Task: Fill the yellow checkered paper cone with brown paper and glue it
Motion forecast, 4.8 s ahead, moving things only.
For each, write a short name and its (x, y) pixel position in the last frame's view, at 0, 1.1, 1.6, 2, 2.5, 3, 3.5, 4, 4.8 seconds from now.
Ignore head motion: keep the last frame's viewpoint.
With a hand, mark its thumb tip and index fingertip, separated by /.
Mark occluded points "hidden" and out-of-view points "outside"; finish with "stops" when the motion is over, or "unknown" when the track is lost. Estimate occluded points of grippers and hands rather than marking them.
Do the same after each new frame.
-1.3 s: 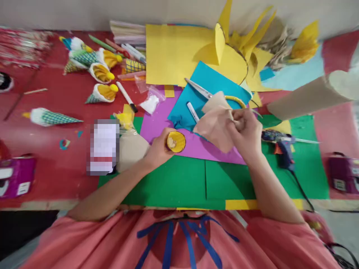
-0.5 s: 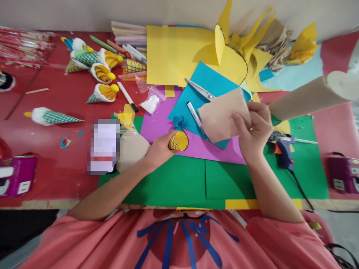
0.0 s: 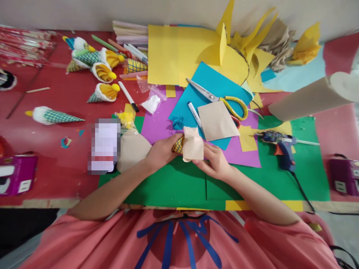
brown paper piece: (193, 145) (194, 147) (194, 149) (191, 147) (191, 143) (194, 141) (186, 140) (193, 142) (188, 146)
right hand: (192, 160)/(191, 158) (184, 171)/(199, 167) (188, 169)/(195, 165) (193, 166)/(187, 147) (186, 170)/(180, 156) (182, 170)/(179, 156) (194, 171)/(185, 164) (183, 167)/(179, 153) (197, 172)/(193, 145)

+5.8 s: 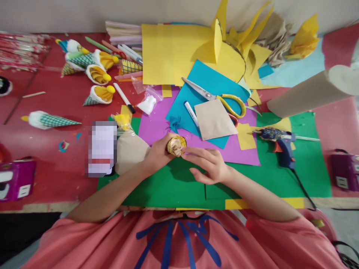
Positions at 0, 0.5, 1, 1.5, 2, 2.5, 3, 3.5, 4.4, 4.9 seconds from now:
right hand: (191, 170)/(180, 156) (184, 168)/(177, 156) (180, 167)/(174, 154) (180, 167)/(173, 153) (182, 163)/(176, 152) (182, 162)/(175, 151) (182, 162)/(173, 151) (182, 165)/(172, 152) (183, 163)/(175, 155) (182, 163)/(174, 151)

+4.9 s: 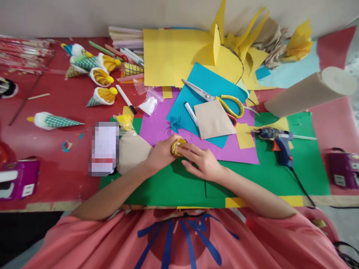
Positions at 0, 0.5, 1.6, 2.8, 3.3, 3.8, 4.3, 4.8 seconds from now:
yellow checkered paper cone: (178, 147) (172, 141) (172, 145) (174, 143) (174, 141) (173, 140) (172, 144) (173, 141)
brown paper piece: (179, 145) (172, 141) (171, 144) (172, 142) (176, 140) (173, 139) stops
blue hot glue gun: (280, 140) (280, 140) (256, 141) (210, 146) (215, 147) (215, 148) (205, 151) (206, 152)
left hand: (181, 150)/(180, 142) (180, 147)/(176, 135) (183, 147)/(176, 139) (181, 147)/(176, 136) (179, 147)/(177, 134) (180, 145)/(175, 131) (181, 149)/(176, 134) (177, 145)/(173, 132)

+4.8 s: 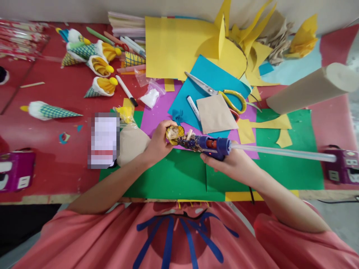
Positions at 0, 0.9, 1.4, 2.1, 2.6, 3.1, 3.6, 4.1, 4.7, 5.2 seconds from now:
yellow checkered paper cone: (174, 134) (175, 133) (174, 135) (176, 136) (177, 135) (175, 133) (174, 128) (173, 126) (170, 125) (169, 125)
brown paper piece: (174, 134) (174, 132) (173, 134) (175, 135) (176, 134) (174, 133) (174, 128) (173, 126) (170, 126) (169, 126)
brown paper piece: (216, 114) (216, 114) (216, 114) (216, 114) (216, 114) (216, 114) (216, 114) (216, 114) (225, 111) (196, 141)
blue hot glue gun: (209, 145) (218, 138) (212, 139) (209, 139) (212, 136) (214, 137) (284, 133) (293, 140) stops
left hand: (178, 139)/(175, 125) (181, 139)/(175, 125) (182, 141)/(178, 126) (182, 141)/(180, 127) (181, 140)/(179, 126) (181, 140)/(177, 126) (179, 136)/(174, 121) (179, 135)/(171, 119) (176, 135)/(169, 121) (173, 133)/(167, 121)
right hand: (202, 155)/(209, 162) (207, 148)/(212, 152) (201, 152)/(204, 153) (203, 150)/(207, 154) (204, 147)/(208, 149) (201, 149)/(204, 149) (283, 135)/(281, 138) unknown

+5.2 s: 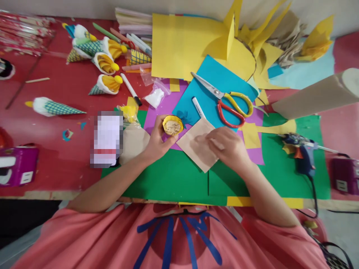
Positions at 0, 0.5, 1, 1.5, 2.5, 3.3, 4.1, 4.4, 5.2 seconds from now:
yellow checkered paper cone: (173, 126) (176, 129) (184, 139) (178, 137) (189, 144) (190, 144) (185, 140) stops
brown paper piece: (200, 144) (205, 136) (203, 138) (192, 141) (205, 144) (203, 150) (196, 136) stops
left hand: (177, 134)/(171, 122) (180, 137)/(173, 122) (183, 147)/(183, 130) (187, 145)/(182, 131) (181, 144)/(189, 136) (180, 143)/(189, 136) (178, 143)/(187, 133) (188, 149)/(190, 131) (181, 143)/(186, 131)
right hand: (206, 140)/(203, 142) (208, 135)/(208, 139) (210, 141)/(204, 139) (190, 177)/(187, 139) (201, 141)/(198, 151) (198, 144)/(197, 144) (195, 153)/(187, 148) (199, 151)/(190, 148) (201, 152)/(192, 140)

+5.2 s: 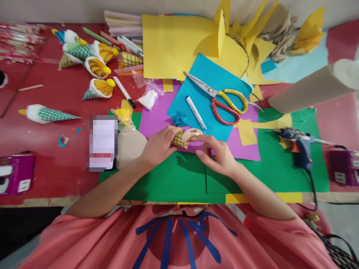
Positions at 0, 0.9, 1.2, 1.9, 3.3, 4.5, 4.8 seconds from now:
brown paper piece: (191, 137) (194, 131) (193, 136) (186, 142) (186, 140) (183, 140) (179, 140)
left hand: (177, 143)/(182, 131) (184, 144)/(181, 129) (184, 148)/(182, 133) (183, 152)/(183, 137) (184, 151)/(184, 136) (183, 146)/(177, 128) (183, 147)/(179, 132)
right hand: (196, 151)/(187, 140) (187, 162)/(176, 145) (209, 138)/(211, 120) (189, 157)/(181, 149) (186, 161)/(179, 146) (194, 157)/(188, 143) (189, 160)/(181, 146)

